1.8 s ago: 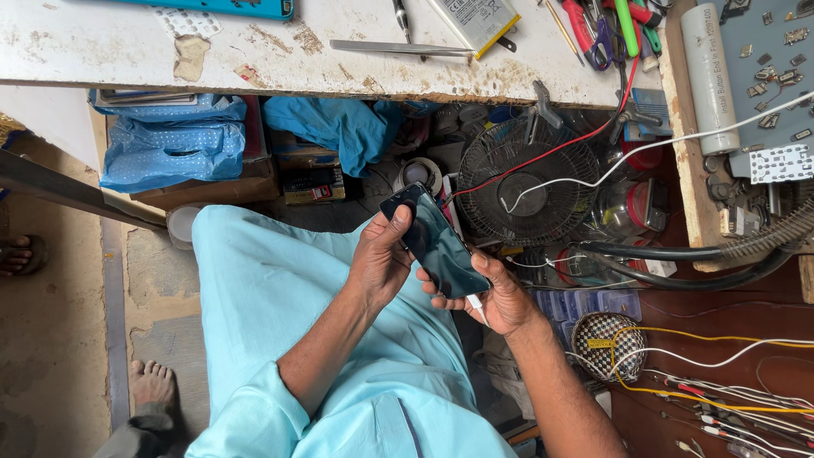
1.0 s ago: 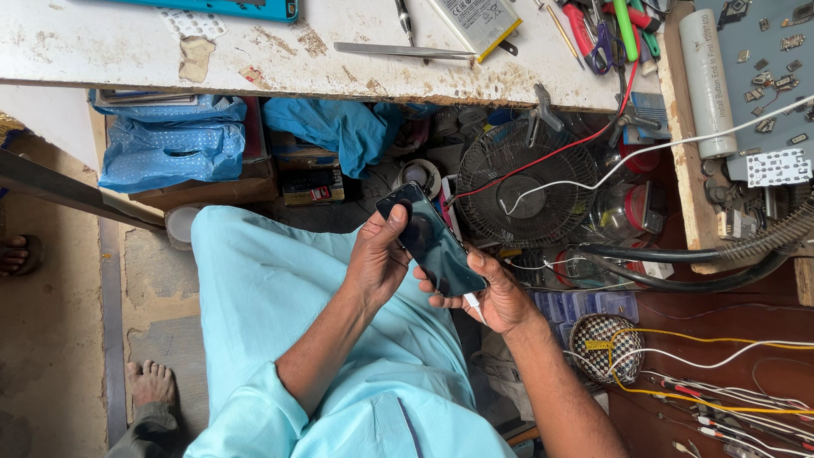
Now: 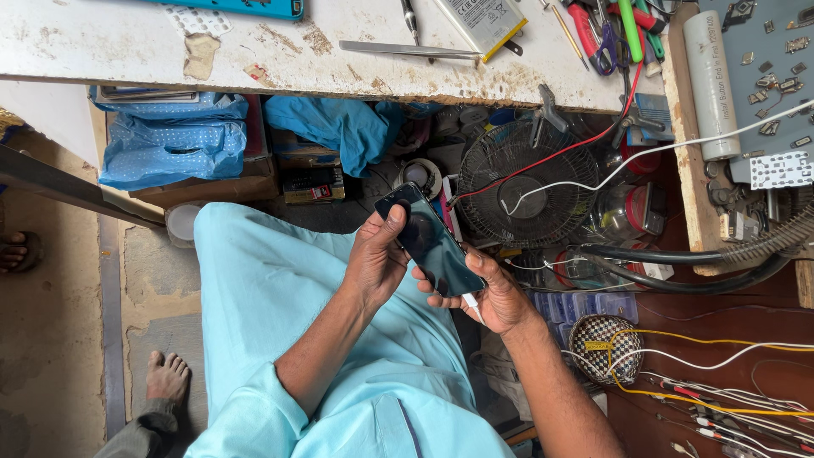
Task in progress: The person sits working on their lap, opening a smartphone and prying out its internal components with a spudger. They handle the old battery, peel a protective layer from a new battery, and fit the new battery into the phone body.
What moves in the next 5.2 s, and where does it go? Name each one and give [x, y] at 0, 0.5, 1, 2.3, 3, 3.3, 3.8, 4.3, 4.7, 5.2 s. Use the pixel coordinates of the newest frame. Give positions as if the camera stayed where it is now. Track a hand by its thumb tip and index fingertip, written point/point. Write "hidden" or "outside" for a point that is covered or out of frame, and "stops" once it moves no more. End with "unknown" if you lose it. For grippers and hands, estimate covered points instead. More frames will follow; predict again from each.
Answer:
opened smartphone: [430, 242] [404, 270] [393, 221] [423, 253] [433, 253] [419, 252] [373, 253] [365, 252] [376, 260] [381, 271]
yellow-edged phone battery: hidden hidden [406, 232] [432, 267] [440, 266] [428, 265] [382, 264] [374, 263] [383, 272] [386, 284]
metal tweezers: [410, 50] [410, 50] [410, 50] [410, 50] [410, 50] [410, 50] [410, 50] [410, 50] [410, 50] [451, 47]
white charging cable: [642, 350] [638, 375] [639, 355] [680, 377] [664, 337] stops
left hand: [398, 205]/[406, 207] [367, 240]/[384, 185] [432, 279]/[398, 217] [464, 305]/[419, 252] [458, 292]/[425, 244] [449, 292]/[411, 242] [368, 255]/[344, 220] [357, 247]/[334, 217] [371, 242]/[355, 212] [378, 252]/[361, 213]
right hand: [474, 254]/[430, 253] [430, 321]/[424, 272] [409, 285]/[445, 218] [488, 318]/[499, 304] [494, 312]/[499, 254] [463, 296]/[475, 247] [411, 279]/[419, 234] [401, 277]/[411, 236] [455, 243]/[460, 203] [466, 61]/[461, 10]

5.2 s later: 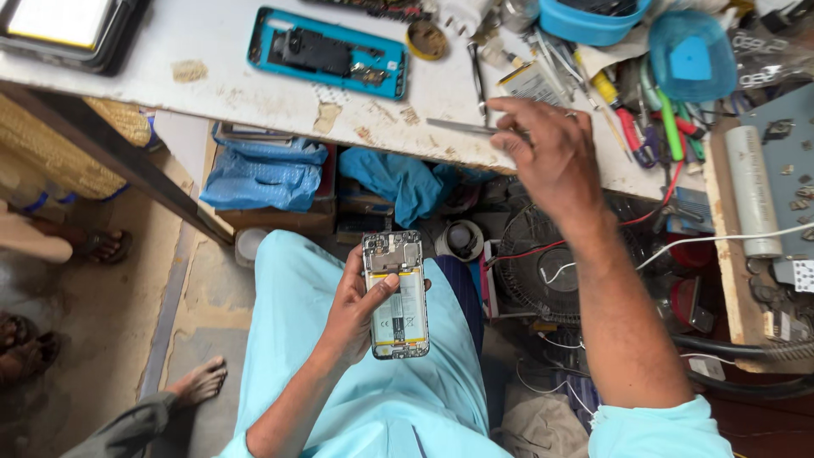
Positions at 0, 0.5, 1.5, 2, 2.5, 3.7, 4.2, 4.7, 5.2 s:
opened smartphone: [396, 295] [403, 296] [415, 311] [416, 313] [421, 318] [419, 317] [422, 317] [412, 302] [397, 296]
yellow-edged phone battery: [398, 307] [404, 306] [415, 323] [416, 325] [420, 331] [418, 329] [422, 329] [416, 312] [403, 308]
metal tweezers: [481, 129] [520, 220] [470, 249] [477, 267] [488, 265] [477, 290] [495, 290] [546, 186] [529, 149]
left hand: [396, 276]/[389, 245] [406, 278]/[395, 245] [423, 298]/[413, 254] [413, 290]/[414, 257] [415, 291]/[421, 260] [406, 284]/[417, 262] [400, 280]/[415, 257] [384, 268]/[403, 256] [367, 265]/[407, 252]
right hand: [490, 140]/[489, 104] [507, 235]/[505, 220] [453, 261]/[456, 252] [459, 278]/[459, 268] [475, 273]/[473, 264] [464, 288]/[464, 286] [484, 290]/[483, 285] [554, 214]/[565, 197] [499, 228]/[508, 204]

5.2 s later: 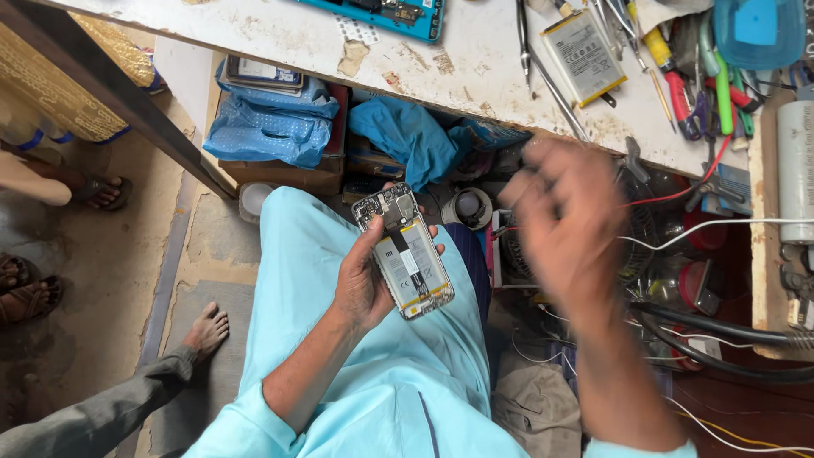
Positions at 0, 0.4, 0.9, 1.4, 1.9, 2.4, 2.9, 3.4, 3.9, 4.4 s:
opened smartphone: [403, 251] [424, 241] [425, 240] [413, 260] [400, 278] [388, 267] [388, 252] [386, 253] [382, 258] [392, 272]
yellow-edged phone battery: [410, 263] [420, 258] [433, 252] [447, 245] [603, 209] [780, 6] [770, 20] stops
yellow-edged phone battery with adhesive marks: [584, 57] [584, 57] [584, 57] [584, 57] [584, 57] [584, 57] [584, 57] [581, 45] [613, 203] [556, 250]
left hand: [374, 216]/[416, 206] [441, 247]/[442, 187] [443, 250]/[447, 187] [413, 236]/[414, 192] [384, 239]/[400, 200] [371, 232]/[385, 209] [373, 213]/[401, 206] [365, 214]/[394, 209] [357, 224]/[389, 213] [372, 228]/[411, 226]
right hand: [520, 182]/[534, 156] [404, 297]/[442, 234] [402, 292]/[439, 239] [418, 275]/[465, 216] [628, 233]/[604, 169] [741, 20]/outside [627, 44]/outside [562, 66]/[607, 11] [686, 202]/[615, 147] [608, 251]/[548, 215]

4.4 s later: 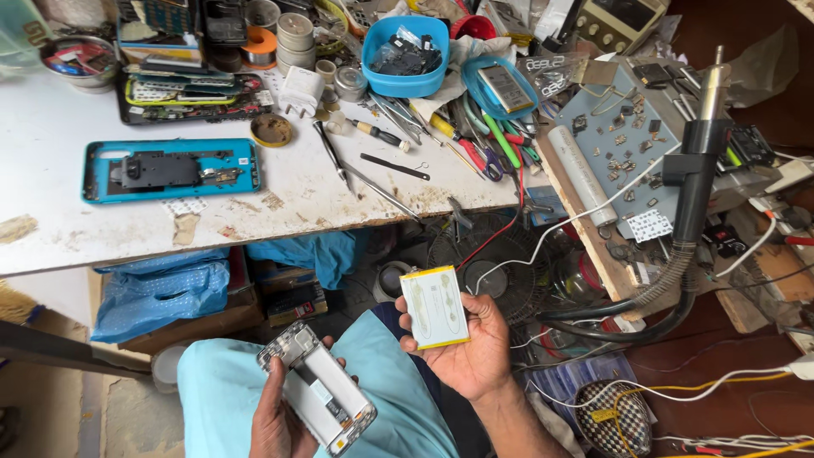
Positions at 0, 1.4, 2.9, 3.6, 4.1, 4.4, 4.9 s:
opened smartphone: [317, 388] [11, 196] [23, 293] stops
yellow-edged phone battery with adhesive marks: [435, 308] [382, 323] [333, 416] stops
metal tweezers: [382, 192] [382, 192] [397, 303] [358, 362] stops
left hand: [274, 357]/[317, 336] outside [318, 395]/[326, 376] [325, 395]/[336, 384] stops
right hand: [470, 293]/[415, 283] [403, 314]/[377, 305] [359, 332]/[361, 323] [340, 379]/[340, 366] stops

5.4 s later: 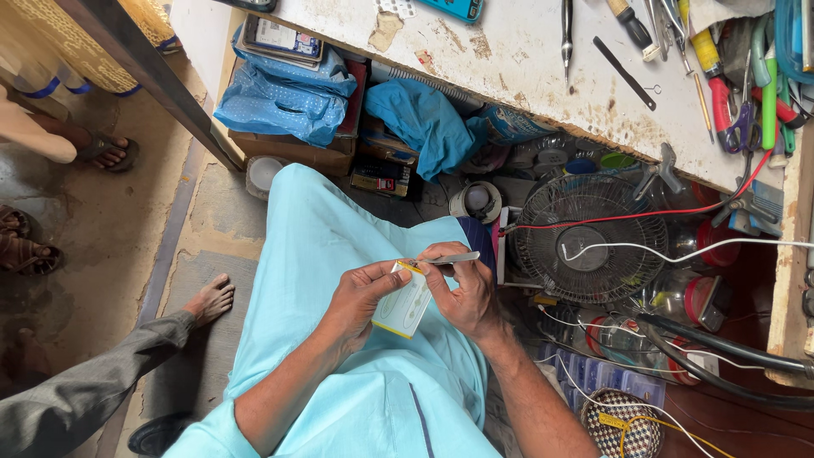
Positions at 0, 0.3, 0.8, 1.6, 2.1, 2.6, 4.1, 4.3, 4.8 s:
metal tweezers: [446, 260] [448, 258] [451, 258] [462, 230] stops
right hand: [422, 268]/[428, 255] [424, 266]/[427, 253] [425, 265]/[429, 253] [440, 254]/[441, 237] stops

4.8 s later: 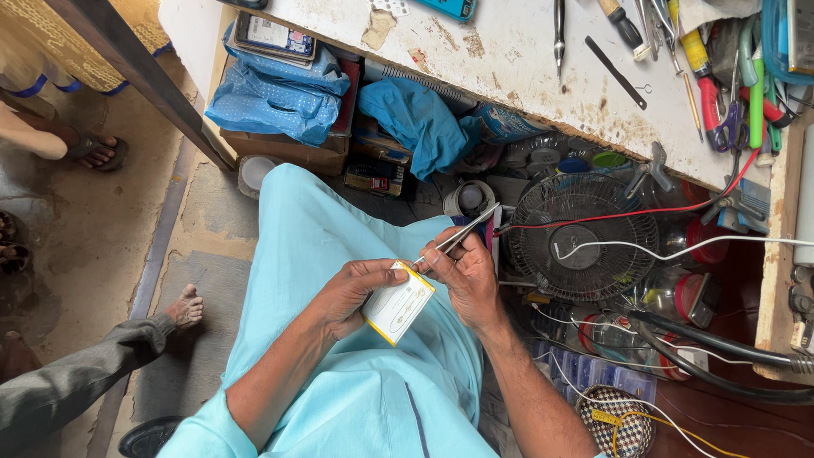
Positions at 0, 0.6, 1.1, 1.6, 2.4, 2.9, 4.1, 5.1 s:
yellow-edged phone battery with adhesive marks: [398, 303] [397, 302] [398, 303] [397, 303] [397, 304] [397, 303] [402, 292] [435, 218]
metal tweezers: [459, 233] [460, 232] [460, 233] [460, 234] [459, 235] [459, 235] [522, 215] [607, 72]
left hand: [402, 276]/[414, 270] [403, 274]/[414, 270] [402, 274]/[413, 270] [402, 274]/[414, 271] [402, 277]/[413, 271] [403, 276]/[414, 271] [404, 272]/[416, 268] [409, 198]/[370, 129]
right hand: [435, 256]/[437, 242] [434, 254]/[437, 239] [435, 256]/[436, 241] [434, 257]/[435, 242] [432, 258]/[435, 243] [432, 258]/[435, 242] [479, 235]/[484, 208] [442, 223]/[435, 198]

